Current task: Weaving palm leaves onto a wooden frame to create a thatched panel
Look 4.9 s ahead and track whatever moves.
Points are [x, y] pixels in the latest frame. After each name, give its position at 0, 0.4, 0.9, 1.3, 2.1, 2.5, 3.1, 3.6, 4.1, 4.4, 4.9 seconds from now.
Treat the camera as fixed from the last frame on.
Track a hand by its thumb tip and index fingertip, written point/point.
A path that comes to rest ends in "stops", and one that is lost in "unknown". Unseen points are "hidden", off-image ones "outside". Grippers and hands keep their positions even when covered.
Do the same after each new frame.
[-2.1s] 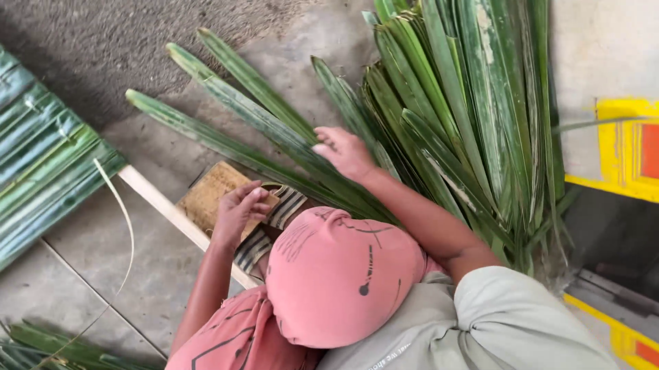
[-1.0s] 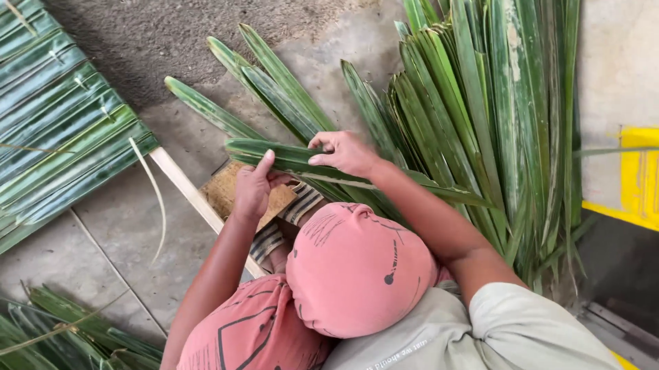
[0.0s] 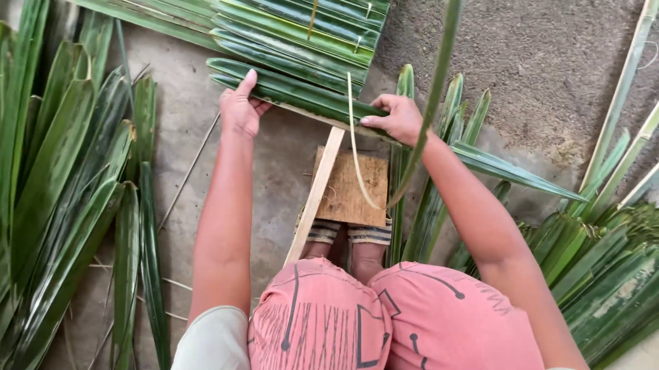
dark green palm leaf with a pale edge: [383, 122] [378, 119] [374, 116] [383, 123] [385, 123] [386, 122] [383, 117] [389, 117] [395, 124] [400, 129] [393, 124]
left hand: [251, 70]/[245, 81] [251, 72]/[253, 75] [328, 101]/[321, 110] [330, 99]/[322, 107] [327, 96]/[320, 107] [331, 98]/[324, 107] [330, 96]/[320, 101] [323, 96]/[313, 111] [323, 96]/[313, 109] [327, 101]/[316, 108] [329, 99]/[318, 108]
right hand: [360, 125]/[365, 112] [365, 118]/[363, 99] [358, 117]/[358, 94] [355, 122]/[357, 100] [356, 119]/[360, 102] [360, 117]/[365, 100] [359, 114]/[364, 98] [353, 122]/[362, 105] [347, 126]/[361, 109] [344, 113]/[349, 120] [342, 104]/[342, 108]

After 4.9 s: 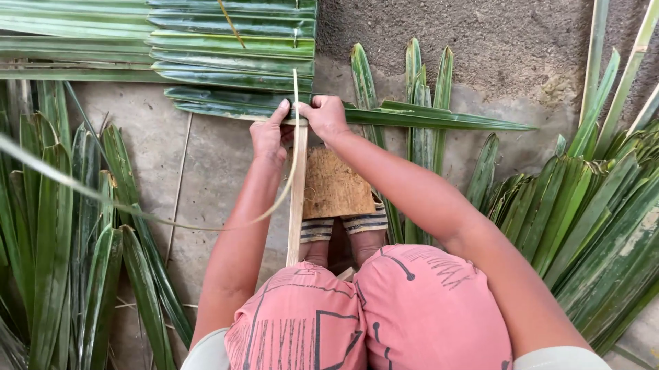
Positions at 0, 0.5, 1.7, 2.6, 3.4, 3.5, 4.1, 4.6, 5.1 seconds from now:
dark green palm leaf with a pale edge: [348, 113] [294, 105] [205, 100] [232, 104] [235, 105] [235, 106] [233, 108] [237, 93] [234, 84]
left hand: [286, 102]/[280, 113] [233, 125]/[267, 120] [256, 96]/[254, 107] [276, 99]/[268, 114] [272, 100]/[265, 114] [272, 100]/[265, 116] [269, 101]/[262, 117] [274, 84]/[268, 100] [273, 81]/[267, 97]
right hand: [298, 105]/[300, 108] [288, 102]/[291, 101] [337, 146]/[335, 138] [321, 141]/[322, 121] [312, 95]/[297, 96] [314, 95]/[295, 96] [302, 126]/[302, 115] [310, 104]/[305, 104] [312, 96]/[309, 105]

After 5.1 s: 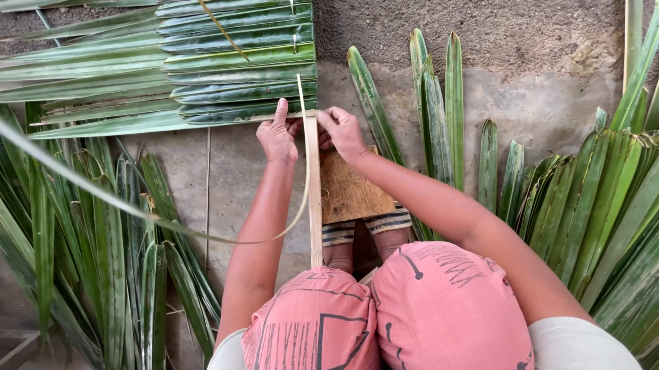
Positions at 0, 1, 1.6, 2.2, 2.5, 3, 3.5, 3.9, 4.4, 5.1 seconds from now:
dark green palm leaf with a pale edge: [245, 111] [241, 107] [235, 109] [229, 107] [237, 103] stops
long glossy green palm leaf: hidden hidden hidden hidden hidden [522, 268] [467, 204] [446, 178] [384, 119] [383, 108]
left hand: [280, 101]/[279, 116] [291, 94]/[290, 106] [280, 89]/[277, 101] [262, 98]/[271, 102] [268, 138]/[269, 138] [290, 160]/[284, 152] [351, 171]/[356, 165] [298, 147]/[299, 148] [222, 125]/[224, 127] [231, 115]/[234, 121]
right hand: [317, 111]/[317, 120] [314, 77]/[313, 78] [311, 100]/[319, 90] [511, 251]/[519, 243] [530, 262]/[554, 257] [519, 236]/[526, 232] [429, 202]/[442, 184] [410, 182]/[418, 162] [322, 124]/[335, 116] [318, 118]/[317, 103]

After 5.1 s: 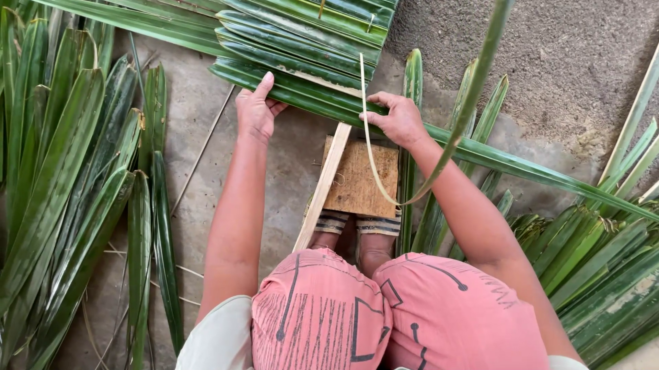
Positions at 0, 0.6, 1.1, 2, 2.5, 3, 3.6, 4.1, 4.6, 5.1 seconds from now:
long glossy green palm leaf: [422, 134] [420, 132] [423, 132] [420, 129] [410, 129] [415, 131] [409, 133] [394, 128] [391, 110] [264, 76]
left hand: [269, 76]/[266, 82] [281, 78]/[279, 88] [341, 97]/[331, 101] [341, 96]/[333, 101] [336, 100]/[329, 103] [338, 98]/[327, 107] [340, 96]/[330, 108] [225, 72]/[243, 77] [346, 122]/[358, 121] [184, 73]/[144, 62]
right hand: [361, 117]/[365, 103] [360, 116]/[368, 99] [360, 113]/[365, 97] [360, 114]/[365, 103] [369, 118]/[369, 108] [367, 123]/[368, 117] [338, 101]/[345, 97] [338, 95]/[344, 89] [337, 92]/[347, 84] [334, 84]/[343, 74]

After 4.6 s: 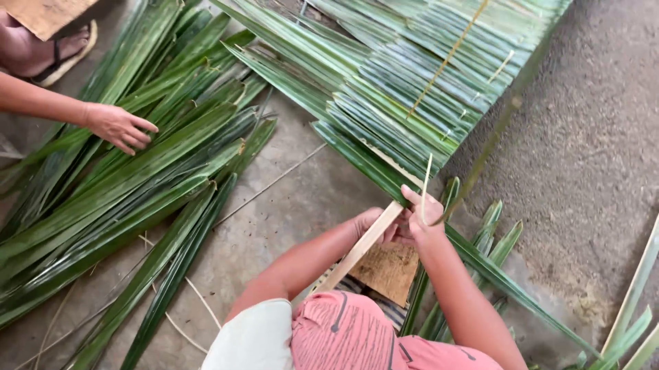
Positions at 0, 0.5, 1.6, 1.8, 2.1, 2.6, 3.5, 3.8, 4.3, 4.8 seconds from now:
long glossy green palm leaf: [438, 221] [354, 156] [357, 159] [358, 157] [362, 157] [364, 153] [360, 149] stops
left hand: [400, 214]/[409, 218] [302, 129]/[282, 111] [403, 173]/[392, 173] [399, 173]/[389, 174] [403, 173]/[392, 173] [401, 170]/[389, 172] [408, 167]/[394, 170] [410, 165]/[397, 170] [409, 164]/[396, 167] [411, 161]/[402, 166]
right hand: [403, 190]/[410, 189] [401, 184]/[408, 180] [407, 206]/[412, 198] [407, 206]/[411, 198] [409, 205]/[414, 196] [427, 181]/[423, 179] [419, 167]/[420, 171] [417, 168]/[419, 168] [413, 167]/[414, 170] [416, 166]/[419, 167]

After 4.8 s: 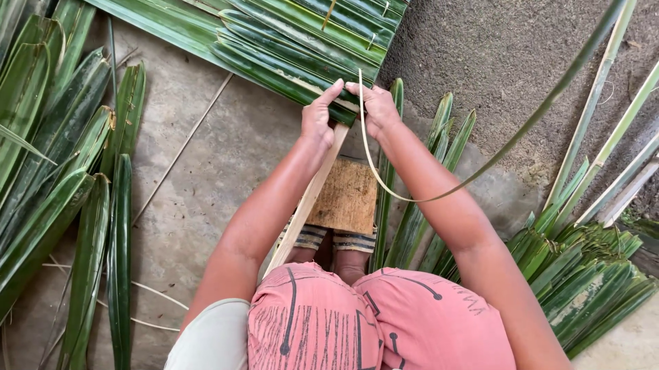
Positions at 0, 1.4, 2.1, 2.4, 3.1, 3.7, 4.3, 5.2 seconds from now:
long glossy green palm leaf: [278, 81] [283, 90] [282, 99] [280, 100] [279, 99] [286, 95] stops
long thin stitching strip: [453, 190] [509, 190] outside [518, 270] [309, 242] [406, 255] [282, 215] [304, 173]
left hand: [342, 84]/[334, 91] [339, 95]/[336, 100] [341, 94]/[328, 104] [340, 93]/[326, 104] [338, 97]/[328, 108] [329, 93]/[332, 117] [342, 99]/[335, 110] [344, 94]/[331, 102]
right hand: [350, 85]/[353, 84] [386, 50]/[387, 51] [362, 94]/[365, 93] [362, 95]/[365, 94] [363, 95]/[372, 97] [348, 110]/[364, 111] [353, 113]/[364, 111] [356, 96]/[357, 99]

